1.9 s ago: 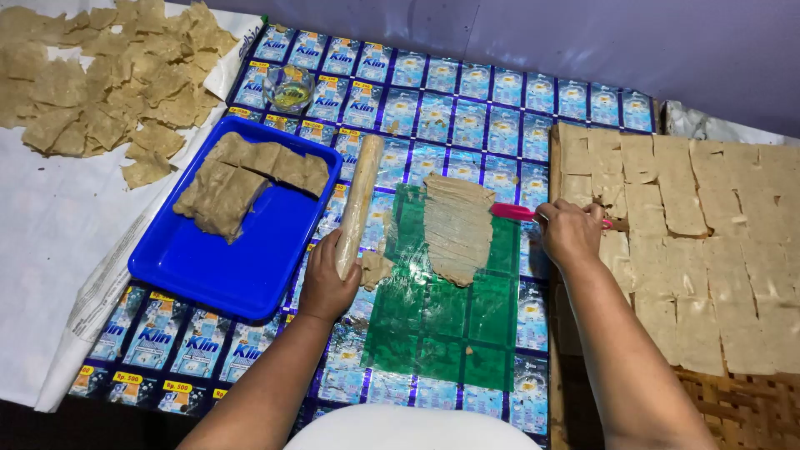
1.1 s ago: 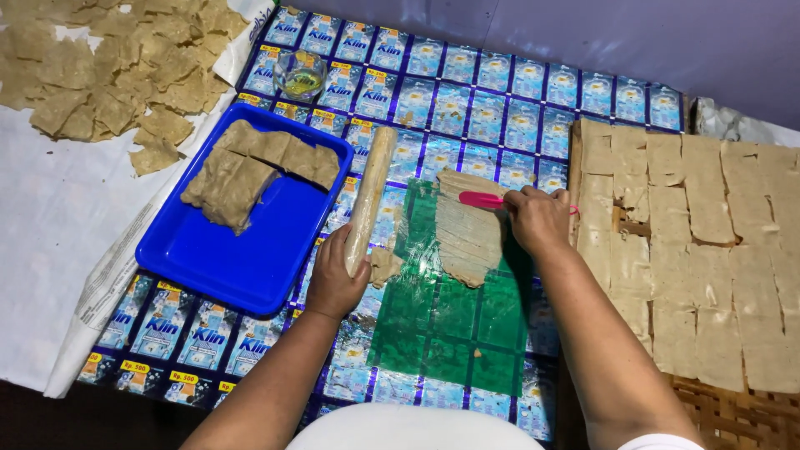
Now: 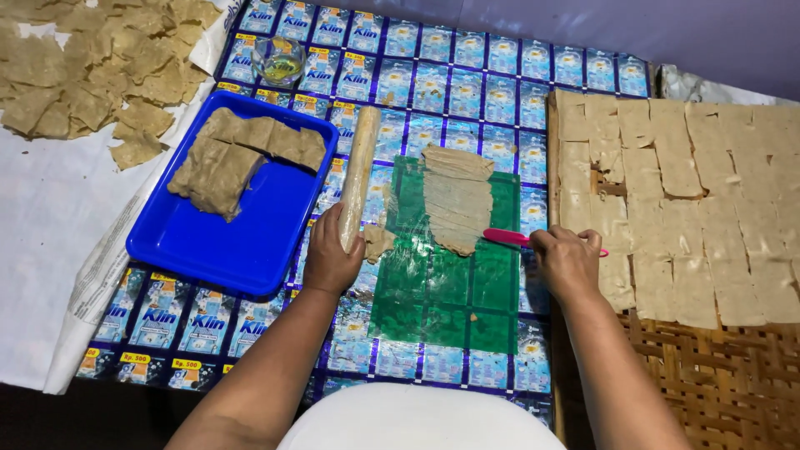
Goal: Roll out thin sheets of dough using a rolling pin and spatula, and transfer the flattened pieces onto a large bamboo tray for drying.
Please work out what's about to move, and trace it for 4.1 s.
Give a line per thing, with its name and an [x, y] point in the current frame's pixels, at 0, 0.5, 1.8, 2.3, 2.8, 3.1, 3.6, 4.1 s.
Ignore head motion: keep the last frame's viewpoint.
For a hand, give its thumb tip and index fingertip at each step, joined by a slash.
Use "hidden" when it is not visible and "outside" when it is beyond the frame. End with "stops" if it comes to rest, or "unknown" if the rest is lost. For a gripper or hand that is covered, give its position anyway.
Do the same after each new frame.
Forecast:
pink plastic spatula: [528, 241] [493, 235] [436, 276] [472, 264] [473, 245] [475, 227] [479, 207] [440, 256]
right hand: [538, 248]/[537, 250] [501, 241]/[499, 242] [445, 297]/[446, 288] [470, 275]/[476, 278] [472, 257]/[477, 259] [472, 241]/[478, 243] [475, 220]/[484, 221] [437, 271]/[446, 271]

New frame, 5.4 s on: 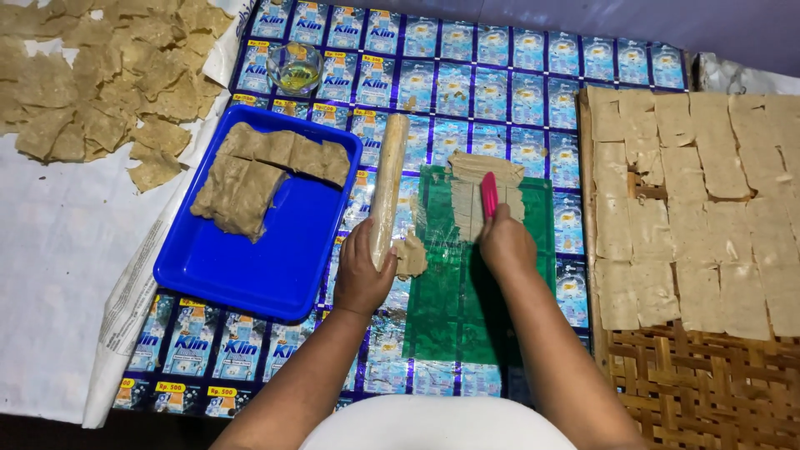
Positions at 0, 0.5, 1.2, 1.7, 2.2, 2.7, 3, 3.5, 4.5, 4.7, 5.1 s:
pink plastic spatula: [491, 206] [551, 282] [543, 180] [549, 204] [527, 197] [519, 203] [494, 207] [488, 232] [487, 257] [542, 225] [524, 224]
wooden rolling pin: [388, 190] [386, 189] [387, 195] [386, 196] [388, 195] [388, 194] [388, 194] [388, 194] [388, 193] [389, 192] [407, 190]
thin rectangular dough sheet: [479, 209] [479, 209] [479, 209] [479, 209] [479, 209] [479, 209] [479, 209] [479, 209] [479, 209] [479, 209] [496, 217]
wrinkled dough strip: hidden [485, 172] [485, 172] [485, 172] [481, 173] [478, 168] [493, 159] stops
left hand: [392, 252]/[372, 222] [390, 251]/[371, 221] [389, 257]/[371, 226] [388, 256]/[370, 226] [389, 256]/[372, 224] [390, 255]/[372, 225] [389, 254]/[371, 225] [390, 255]/[372, 225] [392, 254]/[372, 224] [395, 254]/[371, 221] [436, 233]/[439, 215]
right hand: [490, 222]/[497, 221] [553, 301]/[534, 275] [554, 173]/[551, 184] [545, 202]/[548, 218] [524, 198]/[526, 199] [519, 210]/[521, 207] [500, 219]/[499, 215] [494, 244]/[491, 241] [494, 277]/[490, 262] [539, 230]/[541, 235] [522, 229]/[523, 231]

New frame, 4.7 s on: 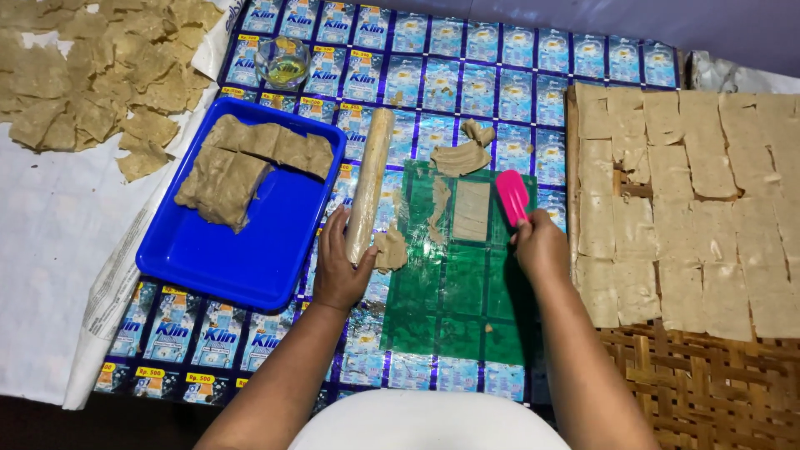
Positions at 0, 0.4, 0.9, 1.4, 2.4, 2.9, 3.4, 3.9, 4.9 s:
pink plastic spatula: [520, 217] [504, 218] [485, 237] [532, 244] [557, 225] stops
thin rectangular dough sheet: [471, 210] [476, 210] [449, 223] [449, 239] [587, 332] [667, 319] [655, 324] [657, 325] [653, 307]
left hand: [374, 247]/[350, 214] [413, 225]/[417, 207] [421, 197]/[452, 206] [420, 210]/[440, 226] [553, 285]/[541, 277] [541, 326]/[555, 303] [546, 328]/[556, 303] [548, 329]/[559, 305] [535, 311]/[544, 290]
right hand: [521, 224]/[524, 229] [506, 223]/[507, 225] [492, 256]/[485, 232] [520, 263]/[526, 249] [632, 326]/[607, 332] [711, 334]/[684, 322] [696, 342]/[676, 336] [693, 343]/[681, 337] [654, 377]/[669, 380]

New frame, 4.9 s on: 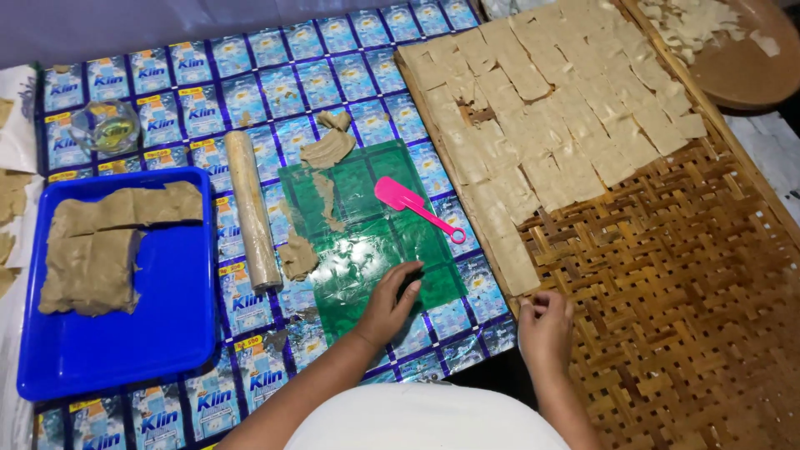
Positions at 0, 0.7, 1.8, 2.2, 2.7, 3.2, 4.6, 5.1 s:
pink plastic spatula: [419, 207] [419, 207] [419, 207] [419, 207] [419, 207] [408, 230] [379, 159] [404, 227]
large woven bamboo tray: [629, 212] [629, 212] [647, 205] [644, 209] [559, 186] stops
lump of scrap dough: [298, 256] [298, 256] [298, 256] [298, 256] [298, 256] [313, 262] [369, 208] [368, 196]
wrinkled dough strip: [326, 149] [326, 149] [326, 149] [326, 149] [326, 149] [326, 149] [347, 180] [364, 189]
left hand: [417, 284]/[421, 264] [470, 263]/[481, 275] [472, 273]/[482, 258] [471, 261]/[479, 255] [426, 273]/[427, 257] [319, 293]/[317, 269] [333, 213]/[348, 193] [347, 183]/[356, 167]
right hand: [526, 303]/[537, 300] [620, 236]/[621, 234] [752, 206]/[761, 224] [751, 209]/[764, 227] [484, 234]/[481, 224] [421, 247]/[408, 230] [394, 165]/[383, 163] [415, 231]/[413, 235]

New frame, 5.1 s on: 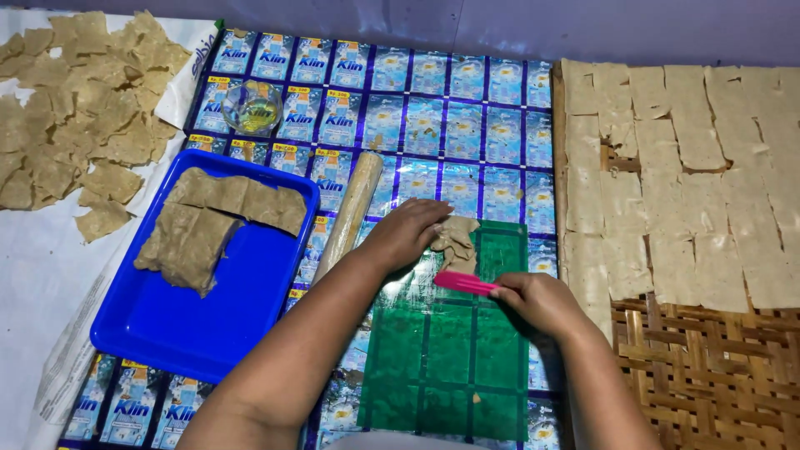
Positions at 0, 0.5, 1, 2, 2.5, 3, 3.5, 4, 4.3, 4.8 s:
pink plastic spatula: [488, 289] [494, 234] [485, 258] [435, 350] stops
wooden rolling pin: [346, 228] [346, 228] [346, 228] [449, 232] [454, 231] [453, 223] [443, 238] [505, 205] [497, 229] [456, 226]
left hand: [438, 226]/[451, 210] [454, 249]/[450, 210] [450, 245]/[457, 223] [435, 252]/[450, 218] [443, 210]/[426, 180] [430, 193]/[426, 168] [433, 254]/[426, 219] [452, 245]/[449, 238] [391, 214]/[397, 192] [422, 196]/[416, 175]
right hand: [499, 293]/[495, 294] [509, 260]/[498, 231] [498, 298]/[487, 261] [479, 213]/[493, 220] [491, 213]/[502, 189] [493, 207]/[503, 178] [470, 264]/[482, 230] [527, 262]/[551, 241] [533, 271]/[551, 239] [498, 205]/[506, 190]

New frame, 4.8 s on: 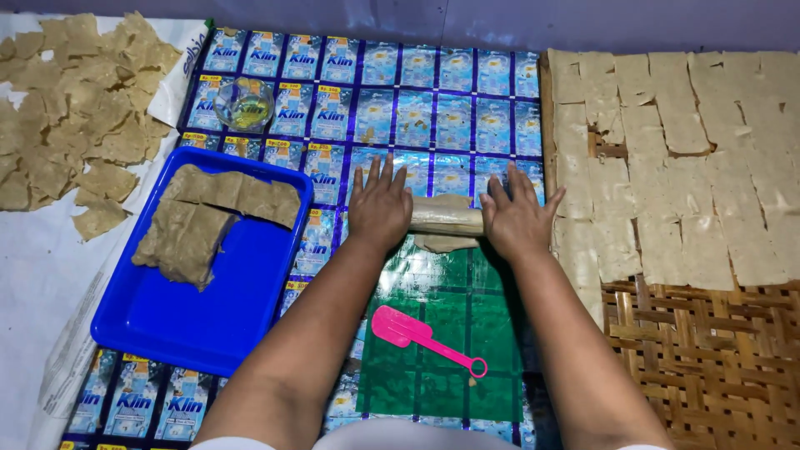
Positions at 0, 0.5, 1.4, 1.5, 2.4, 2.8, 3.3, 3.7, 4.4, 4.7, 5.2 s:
wooden rolling pin: [446, 220] [438, 237] [437, 255] [437, 262] [438, 277] [439, 250] [437, 258] [439, 234] [433, 288] [435, 252] [440, 219]
lump of scrap dough: [445, 224] [439, 221] [429, 251] stops
left hand: [409, 190]/[403, 170] [403, 220]/[396, 192] [394, 268]/[394, 234] [392, 281]/[394, 245] [397, 291]/[395, 254] [410, 240]/[397, 213] [409, 258]/[395, 224] [407, 203]/[395, 177] [387, 329]/[387, 289] [408, 257]/[396, 220] [410, 184]/[400, 151]
right hand: [485, 198]/[493, 182] [475, 234]/[503, 204] [468, 279]/[495, 239] [466, 293]/[493, 252] [464, 295]/[494, 257] [467, 239]/[495, 208] [465, 255]/[493, 221] [467, 202]/[486, 173] [461, 329]/[479, 289] [461, 261]/[486, 222] [469, 182]/[490, 152]

